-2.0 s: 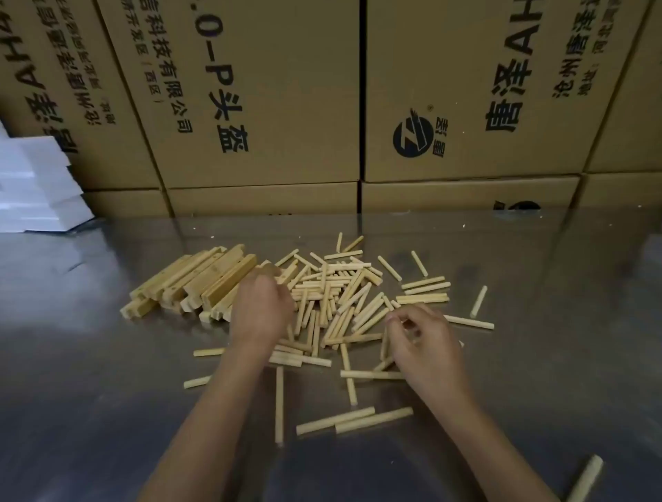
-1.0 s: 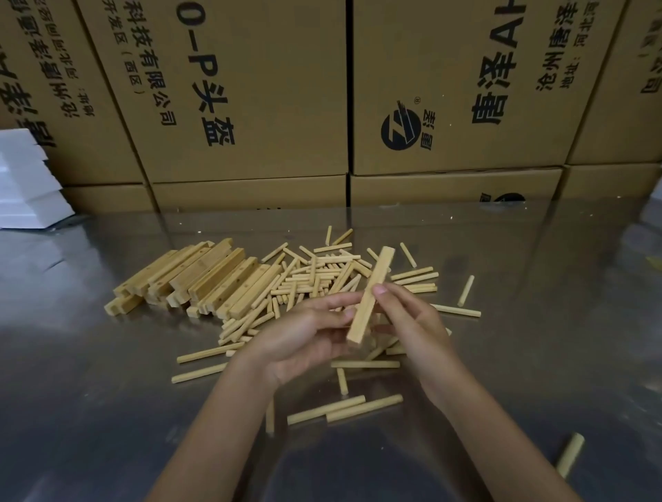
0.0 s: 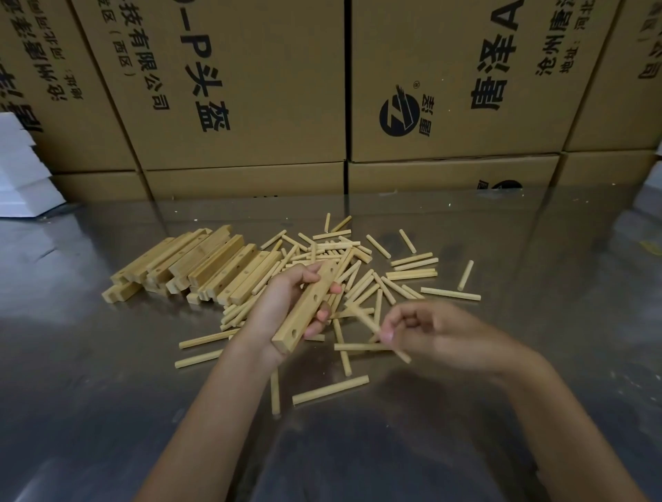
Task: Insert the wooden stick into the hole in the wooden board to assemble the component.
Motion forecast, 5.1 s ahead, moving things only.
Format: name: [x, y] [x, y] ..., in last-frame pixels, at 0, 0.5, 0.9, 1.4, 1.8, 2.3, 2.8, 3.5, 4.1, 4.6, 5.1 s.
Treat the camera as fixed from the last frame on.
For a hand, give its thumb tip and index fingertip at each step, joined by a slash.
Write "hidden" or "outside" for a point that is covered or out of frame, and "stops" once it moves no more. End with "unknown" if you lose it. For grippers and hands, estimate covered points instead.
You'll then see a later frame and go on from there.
wooden board with three holes: [307, 306] [325, 322] [329, 322] [331, 323] [293, 307] [310, 310] [315, 313] [325, 315] [281, 302] [299, 303] [304, 304]
round wooden stick: [378, 331] [394, 290] [392, 299] [392, 299] [349, 269] [361, 270] [370, 281] [378, 282] [316, 252] [340, 260] [343, 261]
round wooden stick: [365, 347] [365, 347] [365, 347] [365, 347] [363, 346] [365, 301] [357, 313] [368, 314] [316, 276] [340, 287] [346, 291]
round wooden stick: [330, 390] [330, 390] [330, 390] [330, 390] [330, 390] [330, 390] [330, 390] [330, 390] [330, 390] [341, 329] [343, 331]
left hand: [319, 278]/[336, 264] [352, 284]/[370, 276] [354, 285]/[367, 274] [358, 284]/[372, 269] [311, 267]/[319, 260] [324, 273]/[336, 277] [330, 277]/[337, 270] [338, 275]/[346, 262] [282, 264]/[296, 267] [300, 266]/[308, 261] [302, 263]/[304, 247]
right hand: [377, 340]/[380, 345] [384, 293]/[391, 288] [378, 300]/[375, 293] [378, 295]/[377, 299] [360, 346]/[357, 336] [357, 300]/[368, 298] [347, 318]/[340, 308] [355, 310]/[349, 312] [323, 389]/[323, 376] [333, 332]/[327, 329] [337, 332]/[328, 334]

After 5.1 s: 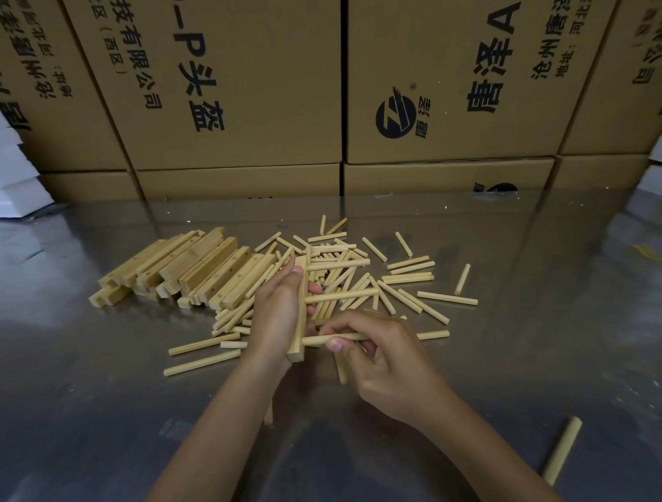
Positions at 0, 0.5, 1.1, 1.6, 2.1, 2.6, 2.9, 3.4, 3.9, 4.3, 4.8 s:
wooden board with three holes: [298, 309] [298, 304] [474, 260] [511, 288] stops
wooden board with three holes: hidden [259, 278] [259, 278] [259, 278] [259, 278] [251, 273] [262, 272] [423, 287] [335, 356] [353, 372] [327, 348]
round wooden stick: [338, 265] [321, 247] [483, 208] [522, 243] stops
round wooden stick: [341, 296] [333, 277] [497, 226] [526, 258] stops
round wooden stick: [338, 338] [347, 317] [511, 254] [533, 279] stops
round wooden stick: [562, 450] [562, 450] [562, 450] [562, 450] [562, 450] [562, 450] [562, 450] [562, 450] [562, 450] [580, 498] [390, 317]
left hand: [297, 267]/[299, 250] [284, 264]/[292, 250] [331, 275]/[323, 253] [269, 297]/[255, 270] [241, 300]/[233, 297] [261, 292]/[252, 286] [238, 278]/[238, 265] [370, 310]/[381, 300] [345, 270]/[359, 279] [361, 280]/[372, 287] [340, 274]/[356, 283]
right hand: [332, 340]/[323, 341] [338, 329]/[346, 334] [478, 285]/[483, 296] [497, 304]/[529, 321] [462, 311]/[478, 327] [385, 315]/[403, 342] [389, 310]/[407, 337] [385, 277]/[381, 302] [363, 302]/[389, 344] [559, 425]/[577, 451] [393, 266]/[396, 261]

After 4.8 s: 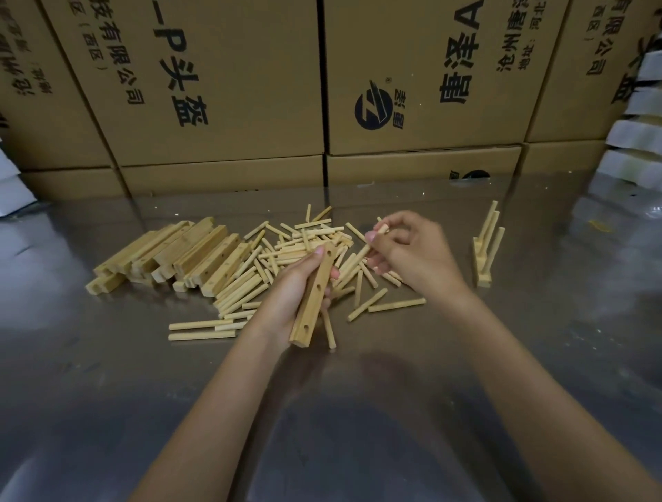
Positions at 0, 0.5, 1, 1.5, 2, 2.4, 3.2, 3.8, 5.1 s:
wooden board with three holes: [313, 296] [299, 287] [309, 292] [302, 293] [301, 286] [297, 287] [267, 280] [297, 286] [303, 293]
round wooden stick: [361, 256] [347, 244] [348, 264] [347, 252] [345, 253] [348, 258] [297, 232] [337, 240] [347, 253]
round wooden stick: [329, 328] [329, 328] [329, 328] [329, 328] [329, 328] [329, 328] [336, 318] [336, 278] [321, 288]
left hand: [325, 249]/[340, 258] [315, 249]/[333, 251] [332, 252]/[350, 265] [317, 249]/[336, 258] [320, 247]/[331, 231] [320, 249]/[331, 231] [265, 246]/[285, 258] [304, 253]/[322, 278] [312, 250]/[326, 254]
right hand: [371, 237]/[374, 234] [347, 248]/[346, 236] [340, 267]/[343, 274] [357, 235]/[353, 246] [352, 260]/[348, 267] [348, 257]/[347, 284] [336, 321]/[350, 334] [323, 283]/[318, 275] [324, 282]/[330, 298]

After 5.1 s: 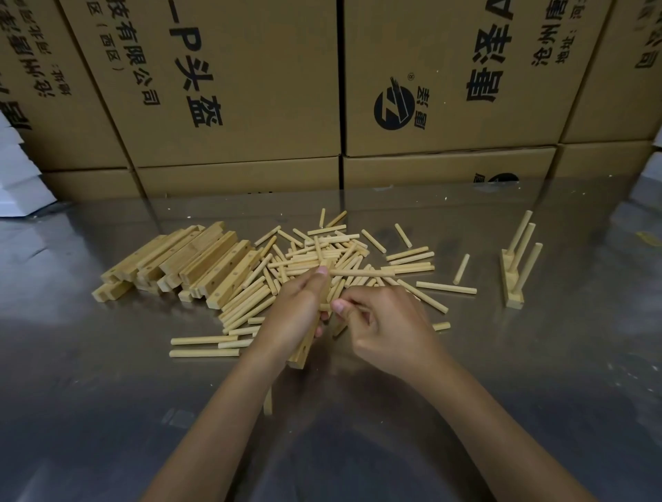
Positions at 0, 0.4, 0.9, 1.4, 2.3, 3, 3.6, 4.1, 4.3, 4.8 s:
wooden board with three holes: [310, 323] [300, 291] [281, 285] [286, 285] [302, 287] [297, 291] [296, 279] [299, 287] [295, 288] [297, 281]
round wooden stick: [362, 273] [341, 249] [314, 236] [309, 229] [338, 246] [335, 246] [335, 239] [333, 233] [321, 230] [302, 224]
round wooden stick: [332, 307] [332, 279] [313, 262] [309, 251] [338, 278] [334, 276] [334, 273] [332, 261] [322, 254] [311, 245]
round wooden stick: [342, 328] [342, 328] [331, 318] [329, 300] [316, 320] [315, 316] [315, 315] [322, 298] [316, 289] [318, 275]
left hand: [323, 264]/[338, 269] [297, 254]/[314, 262] [274, 257]/[292, 275] [285, 266]/[312, 279] [297, 256]/[312, 264] [295, 259]/[305, 261] [287, 249]/[311, 262] [299, 259]/[328, 276] [290, 263]/[322, 275] [288, 263]/[319, 274]
right hand: [336, 302]/[342, 320] [358, 269]/[358, 281] [342, 318]/[332, 314] [319, 304]/[310, 294] [312, 322]/[301, 320] [321, 323]/[314, 315] [316, 305]/[317, 328] [310, 296]/[317, 301] [316, 296]/[312, 292] [294, 316]/[331, 306]

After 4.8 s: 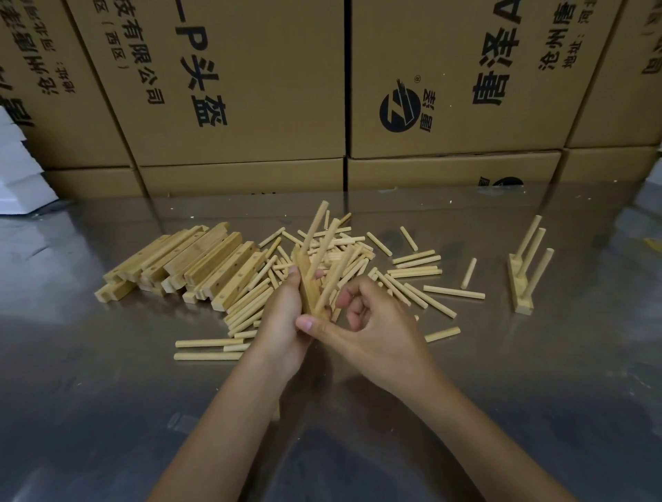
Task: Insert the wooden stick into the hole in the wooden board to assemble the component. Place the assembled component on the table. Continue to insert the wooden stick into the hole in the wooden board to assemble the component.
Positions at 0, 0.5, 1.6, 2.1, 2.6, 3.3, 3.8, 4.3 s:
wooden board with three holes: [309, 286] [338, 271] [500, 277] [516, 276] stops
wooden board with three holes: [238, 281] [238, 281] [238, 281] [238, 281] [248, 270] [289, 245] [360, 290] [313, 314]
round wooden stick: [314, 227] [312, 218] [506, 233] [518, 232] stops
round wooden stick: [323, 248] [339, 233] [509, 248] [525, 248] stops
round wooden stick: [333, 279] [372, 257] [512, 265] [532, 267] stops
left hand: [295, 265]/[327, 277] [311, 271]/[329, 268] [331, 271]/[342, 275] [330, 274]/[340, 278] [242, 287]/[235, 273] [291, 260]/[280, 235] [338, 260]/[348, 259] [315, 258]/[344, 277]
right hand: [304, 321]/[340, 310] [361, 298]/[372, 302] [492, 297]/[511, 307] [503, 296]/[533, 309] [450, 295]/[452, 311] [377, 277]/[369, 299] [364, 289]/[353, 302] [446, 296]/[440, 296]

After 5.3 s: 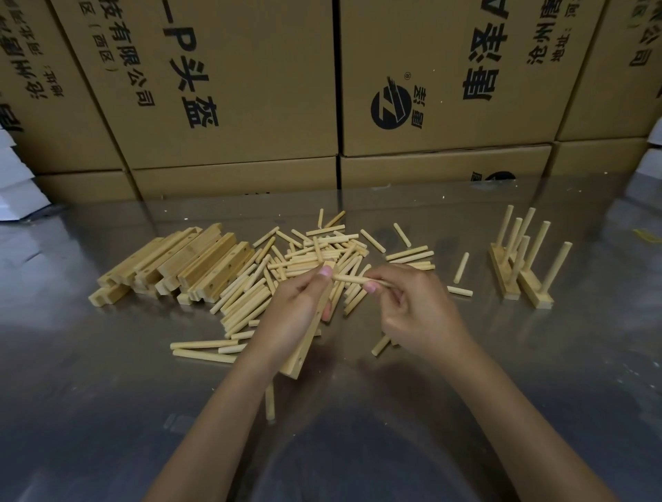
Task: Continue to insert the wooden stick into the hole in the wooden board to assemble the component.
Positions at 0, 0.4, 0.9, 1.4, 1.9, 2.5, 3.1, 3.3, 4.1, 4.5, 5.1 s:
wooden board with three holes: [308, 327] [306, 324] [310, 325] [292, 315] [298, 317] [304, 308] [308, 313] [305, 310] [303, 305] [306, 311] [296, 302]
round wooden stick: [362, 281] [363, 286] [366, 284] [329, 260] [336, 260] [348, 256] [354, 269] [354, 268] [356, 264] [353, 266] [323, 243]
round wooden stick: [383, 345] [383, 345] [383, 345] [383, 345] [396, 323] [343, 296] [344, 306] [342, 304] [342, 300] [346, 299] [321, 266]
left hand: [327, 261]/[347, 288] [329, 264]/[349, 267] [328, 272]/[345, 284] [293, 263]/[305, 265] [299, 265]/[309, 269] [309, 266]/[323, 284] [315, 265]/[324, 252] [312, 265]/[323, 256] [314, 263]/[323, 250] [317, 268]/[331, 269] [300, 271]/[316, 279]
right hand: [371, 283]/[361, 288] [365, 282]/[360, 300] [364, 282]/[366, 290] [392, 301]/[408, 317] [392, 295]/[411, 317] [335, 299]/[332, 296] [327, 310]/[330, 300] [336, 308]/[332, 304] [340, 295]/[343, 308] [335, 290]/[341, 290] [379, 306]/[369, 303]

